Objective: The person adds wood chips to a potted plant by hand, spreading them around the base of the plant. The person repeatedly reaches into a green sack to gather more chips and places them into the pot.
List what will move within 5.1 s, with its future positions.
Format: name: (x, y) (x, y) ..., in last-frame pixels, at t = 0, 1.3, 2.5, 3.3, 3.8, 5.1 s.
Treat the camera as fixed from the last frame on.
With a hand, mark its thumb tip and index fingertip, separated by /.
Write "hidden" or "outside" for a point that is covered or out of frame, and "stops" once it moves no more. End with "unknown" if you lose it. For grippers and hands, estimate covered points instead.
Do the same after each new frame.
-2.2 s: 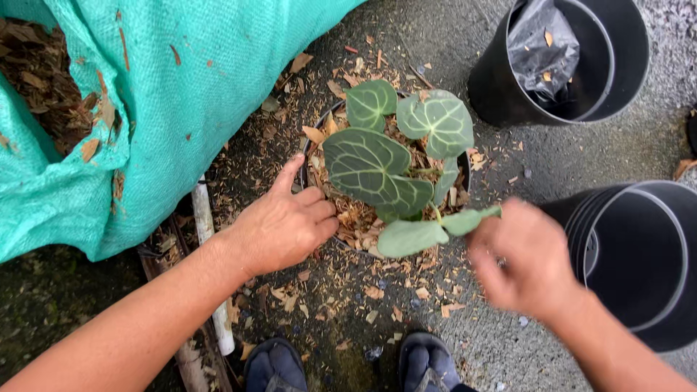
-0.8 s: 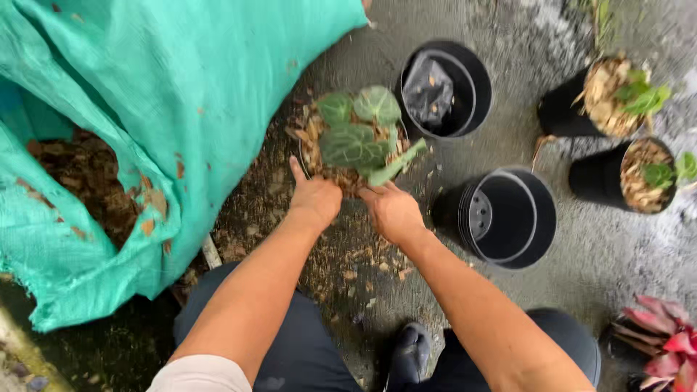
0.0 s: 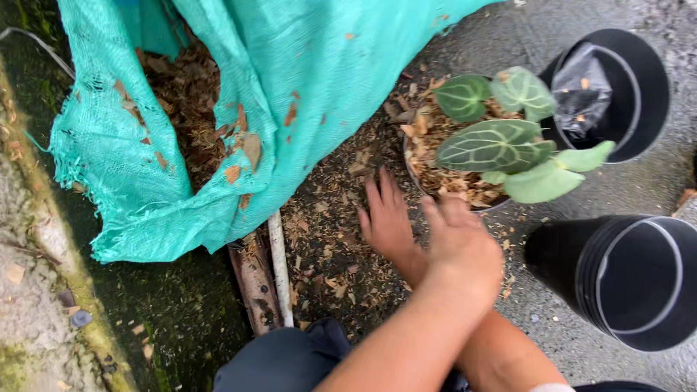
long pale wood piece: hidden hidden hidden (364, 230) (401, 220) (438, 197)
left hand: (478, 260)/(466, 223) (468, 210)/(457, 195) (442, 143)/(437, 144) (428, 124)/(436, 105) (417, 147)/(418, 124) (337, 268)/(301, 262)
right hand: (356, 205)/(367, 168) (347, 150)/(358, 111) (338, 247)/(327, 230) (380, 266)/(358, 250) (409, 268)/(398, 260) (478, 256)/(475, 224)

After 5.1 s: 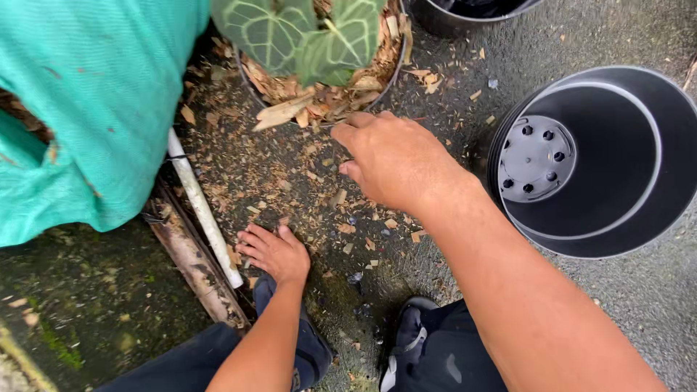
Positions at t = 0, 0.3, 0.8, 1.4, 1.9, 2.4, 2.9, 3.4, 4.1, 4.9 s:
black pot with veined-leaf plant: (321, 46) (318, 52) (319, 47) (317, 42) (313, 36) (306, 32) (331, 27) (341, 60) (324, 68) (326, 69)
left hand: (279, 220)/(243, 220) (358, 206)/(331, 174) (345, 184)/(344, 180) (343, 216)/(372, 200) (310, 182)/(330, 178) (275, 141)/(268, 106) (262, 51)/outside (297, 116)/(272, 81) (310, 163)/(318, 131) (296, 152)/(293, 116)
right hand: (349, 172)/(342, 135) (352, 172)/(348, 133) (342, 167)/(341, 132) (365, 144)/(365, 106) (381, 160)/(386, 128) (328, 144)/(321, 112) (323, 137)/(311, 111) (377, 147)/(367, 124) (335, 181)/(339, 149) (342, 177)/(358, 142)

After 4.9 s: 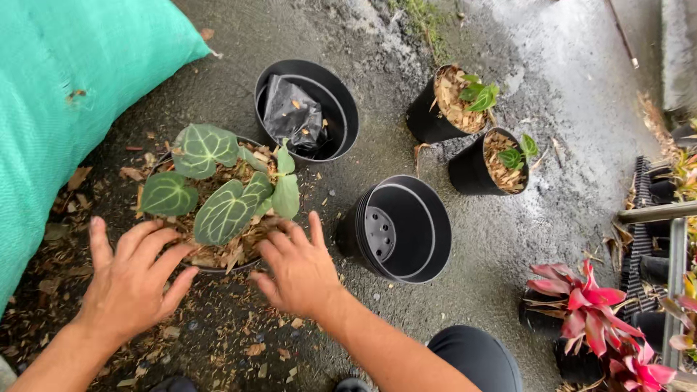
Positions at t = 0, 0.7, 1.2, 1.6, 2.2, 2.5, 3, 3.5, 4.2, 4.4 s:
black pot with veined-leaf plant: (215, 204) (243, 199) (227, 190) (233, 202) (233, 202) (233, 202) (233, 202) (229, 203) stops
left hand: (200, 276)/(192, 245) (214, 264)/(219, 255) outside outside outside outside outside outside (199, 224)/(197, 210) (229, 225)/(218, 212)
right hand: (256, 280)/(261, 249) (250, 264)/(254, 233) (243, 256)/(238, 247) (259, 319)/(254, 307) (248, 335)/(247, 322) (248, 333)/(249, 322) (248, 287)/(247, 278) (257, 253)/(248, 259) (252, 214)/(236, 216) (269, 220)/(269, 210)

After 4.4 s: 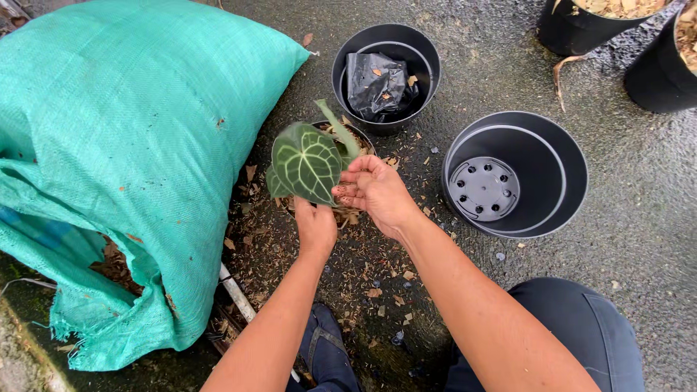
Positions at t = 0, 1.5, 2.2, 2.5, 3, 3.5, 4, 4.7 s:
black pot with veined-leaf plant: (325, 171) (328, 175) (328, 176) (333, 174) (330, 190) stops
left hand: (329, 190)/(321, 180) (327, 226)/(326, 213) (304, 202)/(299, 179) (297, 207)/(279, 183) (283, 192)/(277, 180) (292, 225)/(285, 221) (311, 237)/(310, 239) (282, 215)/(269, 185)
right hand: (355, 181)/(352, 172) (346, 227)/(348, 220) (370, 168)/(361, 151) (381, 172)/(388, 155) (371, 212)/(385, 197) (371, 215)/(376, 203) (328, 259)/(325, 237) (368, 206)/(380, 191)

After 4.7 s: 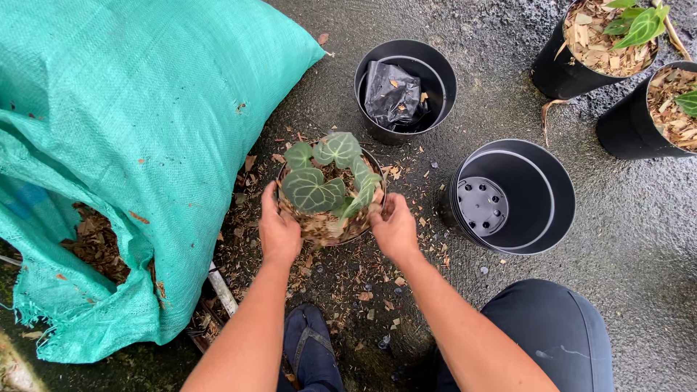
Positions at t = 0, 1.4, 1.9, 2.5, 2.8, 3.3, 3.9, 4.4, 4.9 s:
handful of wood chips: hidden hidden hidden hidden hidden hidden hidden (85, 215) (89, 254)
left hand: (284, 213)/(274, 181) (304, 248)/(306, 239) (291, 239)/(288, 224) (283, 202)/(278, 187) (280, 226)/(281, 222) (93, 198)/(86, 186) (130, 202)/(119, 188) (83, 207)/(77, 191) (86, 255)/(94, 230)
right hand: (370, 213)/(381, 200) (341, 259)/(337, 242) (343, 260)/(340, 242) (376, 215)/(377, 198) (379, 204)/(378, 182) (382, 252)/(380, 259) (358, 299)/(361, 293) (387, 223)/(391, 218) (369, 203)/(375, 205)

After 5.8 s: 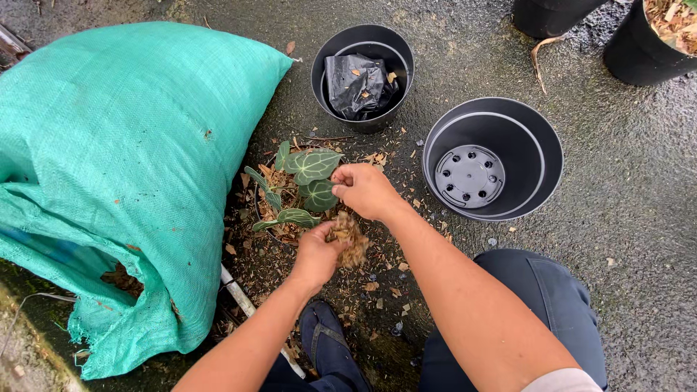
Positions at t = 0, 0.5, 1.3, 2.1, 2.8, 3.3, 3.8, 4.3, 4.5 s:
handful of wood chips: (347, 238) (344, 189) hidden hidden hidden hidden hidden hidden hidden
left hand: (351, 240)/(353, 222) (340, 216)/(333, 183) (329, 234)/(324, 212) (343, 250)/(329, 220) (333, 250)/(326, 232) (293, 238)/(283, 221) (274, 239)/(257, 229) (330, 236)/(288, 230) (316, 237)/(296, 237)
right hand: (335, 192)/(337, 187) (352, 205)/(359, 197) (356, 192)/(358, 175) (351, 222)/(347, 197) (344, 230)/(337, 218) (365, 193)/(368, 184) (358, 191)/(365, 186) (334, 231)/(357, 163) (340, 213)/(356, 163)

